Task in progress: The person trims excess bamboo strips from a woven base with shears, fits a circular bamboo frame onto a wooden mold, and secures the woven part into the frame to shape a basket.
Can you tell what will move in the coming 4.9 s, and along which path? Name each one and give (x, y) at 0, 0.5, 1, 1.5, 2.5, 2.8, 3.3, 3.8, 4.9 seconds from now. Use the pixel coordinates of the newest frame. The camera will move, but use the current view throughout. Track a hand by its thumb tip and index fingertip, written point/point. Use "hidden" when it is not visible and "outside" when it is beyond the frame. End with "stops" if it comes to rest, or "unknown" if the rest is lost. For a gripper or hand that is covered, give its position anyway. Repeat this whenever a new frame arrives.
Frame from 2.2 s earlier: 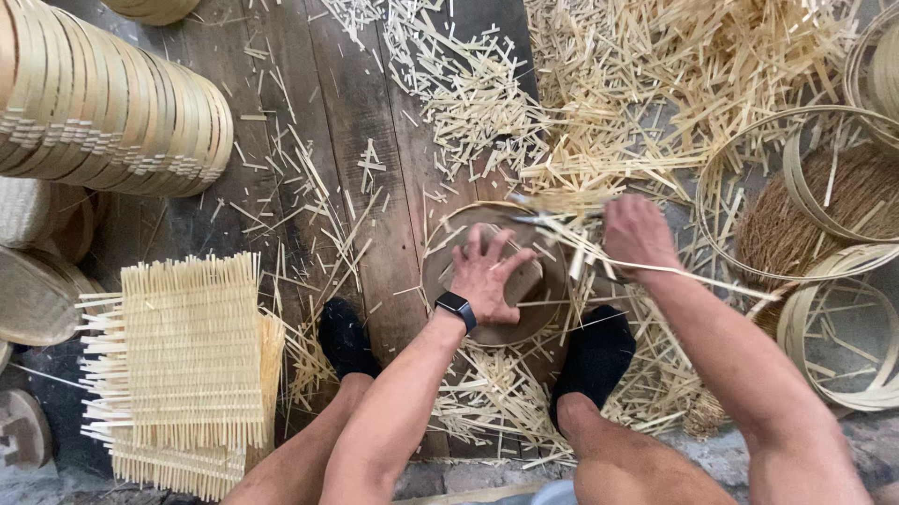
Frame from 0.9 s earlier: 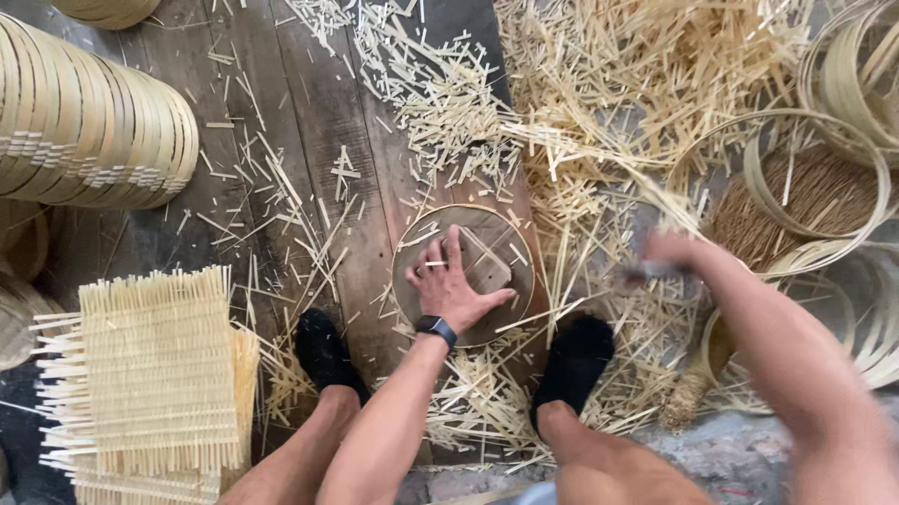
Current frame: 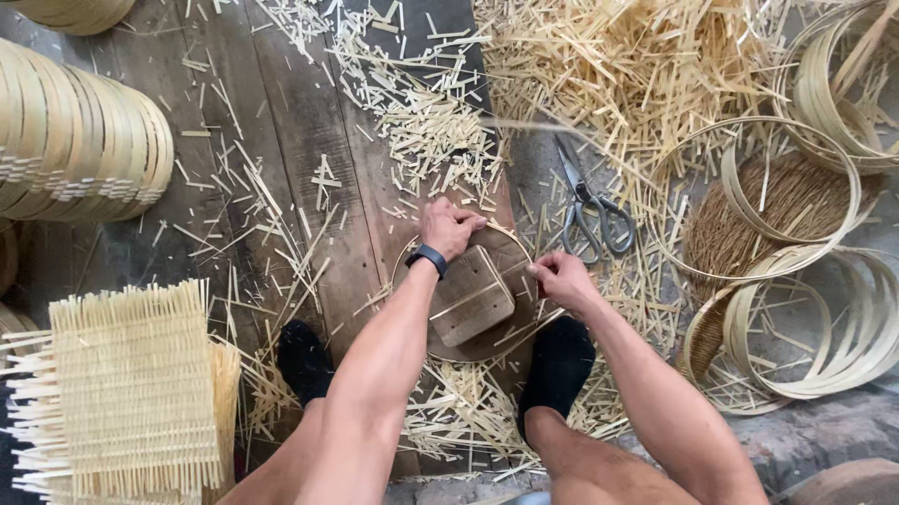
round wooden mold: (468, 292) (467, 284) (465, 280) (455, 251) (478, 222) (477, 224) (567, 276) (547, 267) (450, 242)
round woven bamboo basket: (468, 288) (469, 287) (461, 283) (451, 258) (463, 207) (460, 202) (393, 279) outside outside
woven bamboo mat: (133, 390) (133, 390) (133, 390) (133, 390) (133, 390) (133, 390) (133, 390) (133, 390) (106, 420)
left hand: (486, 221)/(475, 217) (403, 217)/(400, 223) (403, 262)/(393, 258) (437, 308)/(437, 306) (428, 229)/(431, 221) (419, 223)/(424, 203) (353, 316)/(364, 314) (421, 232)/(426, 237) (118, 368)/(124, 359)
right hand: (529, 267)/(534, 272) (528, 286)/(535, 285) (526, 278)/(531, 280) (515, 283)/(516, 290) (461, 254)/(513, 208) (470, 264)/(518, 214) (596, 295)/(589, 266) (588, 282)/(564, 261) (554, 265)/(542, 270)

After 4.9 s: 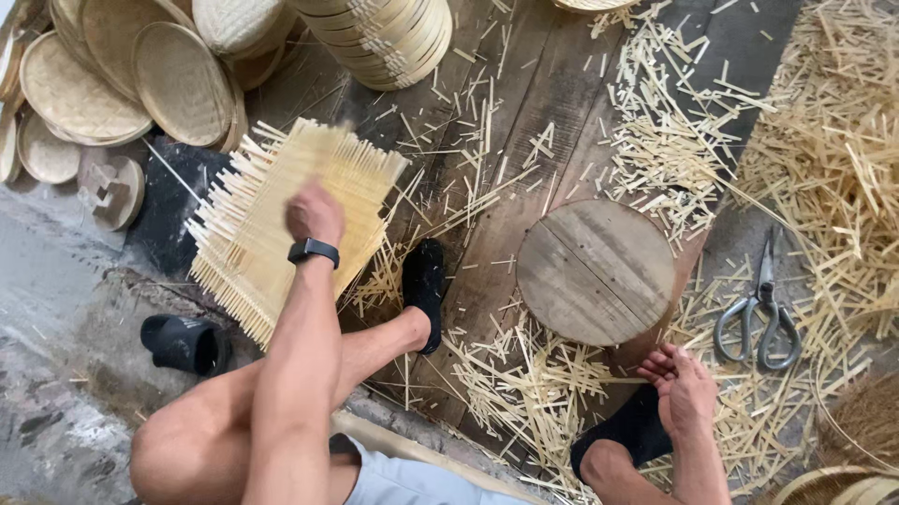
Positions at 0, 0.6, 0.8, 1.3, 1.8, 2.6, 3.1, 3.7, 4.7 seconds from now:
woven bamboo mat: (306, 217) (602, 281) (608, 283) (598, 278) (583, 267) (599, 279) (618, 302) stops
bamboo hoop: hidden hidden hidden hidden hidden outside outside outside (638, 365)
left hand: (323, 190)/(328, 187) (588, 366)/(607, 348) (535, 266)/(529, 240) (535, 255)/(528, 246) (529, 246)/(504, 212) (539, 230)/(501, 184) (739, 284)/(776, 282) (638, 322)/(657, 354) (586, 233)/(572, 262)
right hand: (682, 351)/(664, 348) (675, 319)/(672, 315) (664, 320)/(670, 310) (725, 333)/(740, 335) (852, 470)/(868, 454) outside outside/(775, 498) (650, 375)/(662, 357) (845, 360)/(786, 334)

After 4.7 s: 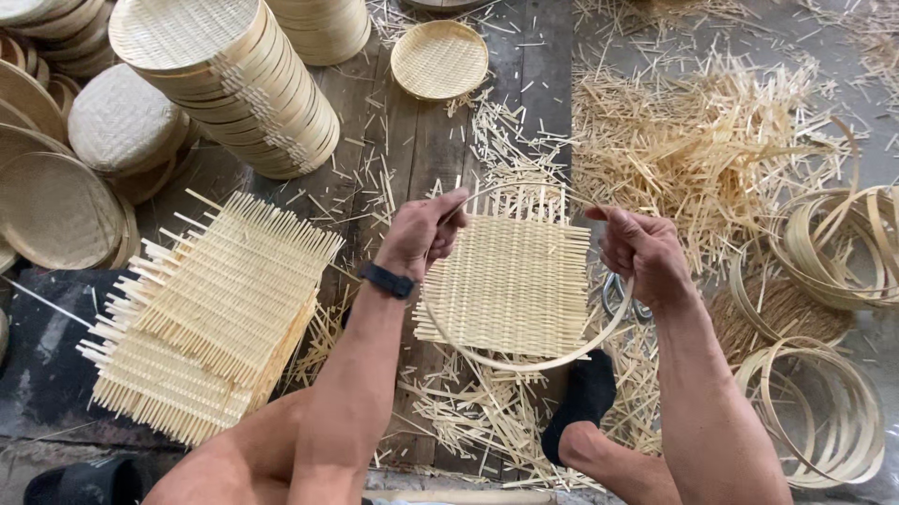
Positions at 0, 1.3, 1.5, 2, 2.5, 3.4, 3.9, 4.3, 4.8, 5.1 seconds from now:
woven bamboo mat: (506, 283) (506, 283) (506, 283) (500, 261) (499, 265) (495, 273) (506, 267) (499, 267) stops
bamboo hoop: (523, 275) (497, 217) (498, 254) (499, 261) (497, 266) (494, 278) (506, 274) (502, 272) (497, 272) (494, 276)
left hand: (457, 199)/(455, 222) (403, 210)/(426, 210) (435, 243)/(431, 234) (439, 260)/(431, 253) (437, 266)/(430, 261) (435, 270)/(429, 267) (494, 212)/(495, 210) (489, 210)/(495, 211) (495, 209)/(486, 221) (498, 210)/(491, 213)
right hand: (615, 213)/(588, 218) (571, 220)/(569, 219) (559, 254)/(564, 248) (556, 263)/(563, 258) (556, 268)/(563, 264) (554, 272)/(562, 268) (466, 332)/(464, 302) (508, 251)/(505, 231) (512, 212)/(507, 213) (528, 220)/(544, 226)

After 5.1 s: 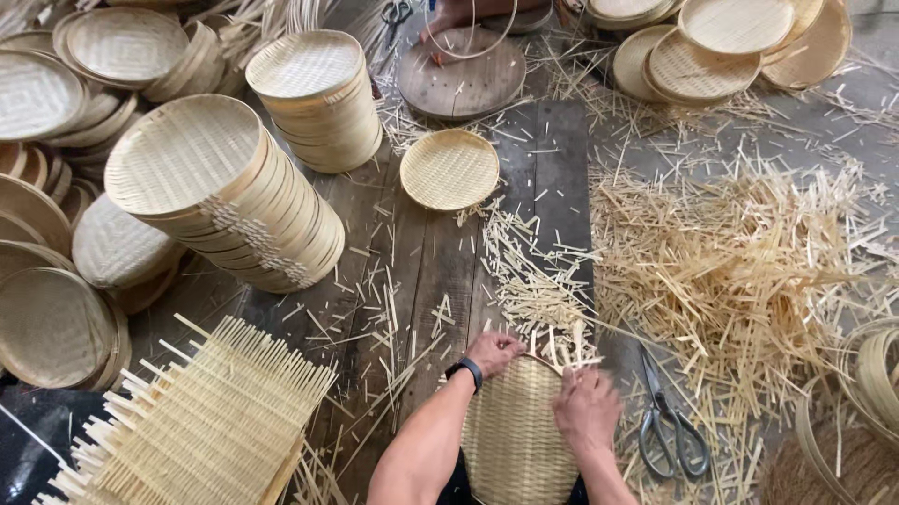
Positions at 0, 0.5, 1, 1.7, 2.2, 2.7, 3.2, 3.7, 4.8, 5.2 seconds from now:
metal shears: (663, 415) (663, 415) (663, 415) (663, 415) (632, 411) (641, 455) (611, 429) (598, 429) (603, 435) (612, 434)
round wooden mold: hidden hidden hidden (553, 429) (523, 432) (531, 439) (527, 436) (527, 445) (518, 439) (520, 440)
woven bamboo mat: (520, 428) (519, 426) (521, 420) (548, 414) (520, 419) (535, 429) (528, 436) (528, 445) (519, 438) (521, 440)
left hand: (525, 344)/(517, 345) (518, 346)/(513, 353) (492, 347)/(478, 364) (529, 495)/(540, 478) (547, 470)/(504, 384) (524, 495)/(548, 401) (548, 473)/(526, 388) (530, 497)/(551, 406) (537, 483)/(507, 388) (525, 492)/(526, 393)
right hand: (559, 371)/(578, 374) (561, 363)/(564, 385) (568, 365)/(569, 372) (694, 451)/(692, 447) (622, 446)/(643, 433) (635, 475)/(655, 458) (630, 442)/(643, 433) (614, 436)/(628, 418) (618, 445)/(633, 432) (621, 438)/(638, 433)

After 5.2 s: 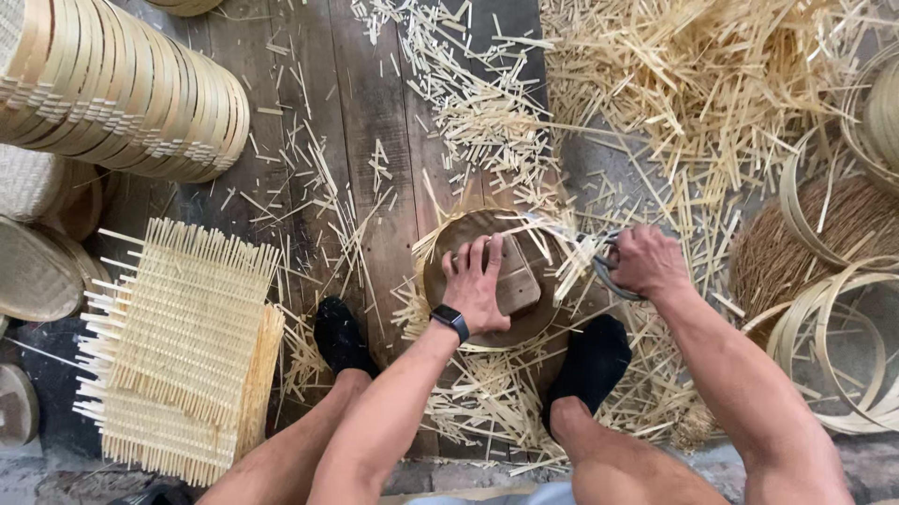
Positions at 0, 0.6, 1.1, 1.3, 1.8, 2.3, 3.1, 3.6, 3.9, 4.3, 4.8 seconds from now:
metal shears: (596, 252) (574, 246) (585, 246) (572, 241) (570, 232) (579, 243) (582, 238) (613, 197) (670, 231) (679, 239) (679, 239)
round wooden mold: (494, 279) (498, 277) (491, 279) (493, 282) (493, 269) (489, 277) (484, 275) (486, 270) (491, 295) (501, 296) (497, 291)
bamboo hoop: hidden hidden hidden hidden hidden hidden (484, 271) (486, 267) (495, 293) stops
left hand: (506, 324)/(493, 233) (534, 315)/(494, 232) (494, 332)/(524, 253) (487, 336)/(531, 262) (524, 300)/(487, 222) (502, 323)/(515, 244) (518, 305)/(500, 234) (511, 314)/(519, 244) (510, 229)/(496, 206) (535, 229)/(522, 223) (445, 247)/(441, 252)
right hand: (608, 254)/(628, 244) (591, 248)/(609, 235) (599, 250)/(617, 243) (598, 253)/(608, 228) (596, 241)/(606, 221) (598, 238)/(614, 231) (596, 247)/(614, 251) (615, 214)/(631, 232) (629, 264)/(654, 244) (559, 270)/(564, 272) (566, 285)/(575, 293)

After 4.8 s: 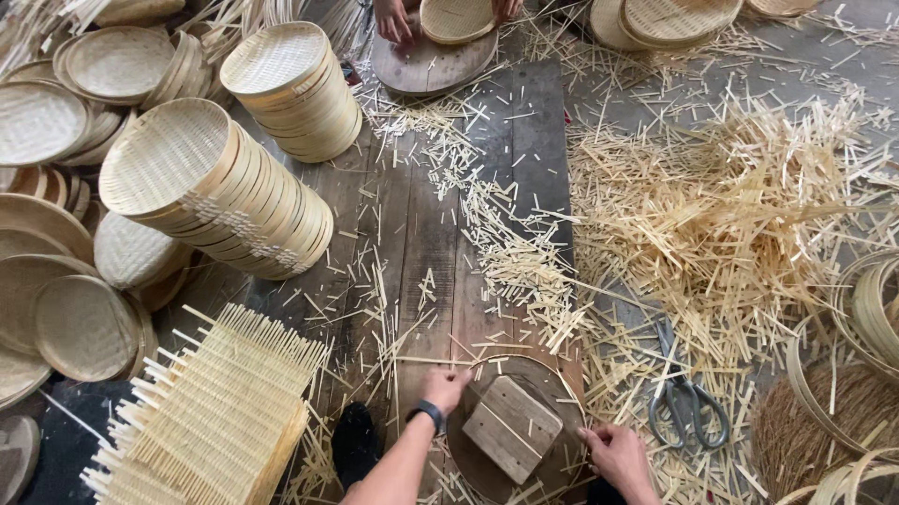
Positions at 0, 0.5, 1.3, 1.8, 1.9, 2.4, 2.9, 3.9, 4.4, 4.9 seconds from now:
metal shears: (677, 389) (677, 389) (677, 389) (677, 389) (677, 389) (677, 389) (677, 389) (677, 389) (680, 419) (615, 373)
round wooden mold: (514, 428) (520, 415) (522, 395) (558, 382) (563, 381) (572, 381) (606, 416) (535, 406) hidden hidden
woven bamboo mat: (514, 425) (520, 419) (521, 396) (547, 359) (551, 359) (564, 357) (474, 396) (404, 379) (510, 421) (511, 474)
bamboo hoop: (514, 425) (520, 419) (521, 396) (550, 364) (554, 363) (565, 362) (474, 396) (404, 379) (510, 421) (511, 474)
left hand: (470, 374)/(465, 378) (461, 380)/(465, 386) (476, 424)/(481, 429) (517, 399)/(507, 369) (520, 390)/(517, 366) (521, 374)/(522, 355) (398, 374)/(416, 376) (345, 346)/(359, 337) (462, 327)/(476, 336) (510, 355)/(516, 356)
right hand: (583, 431)/(591, 442) (595, 422)/(589, 420) (567, 439)/(571, 435) (543, 419)/(599, 367) (540, 415)/(616, 364) (547, 413)/(618, 363) (634, 452)/(652, 384) (623, 389)/(657, 372) (679, 462)/(688, 457) (636, 399)/(662, 369)

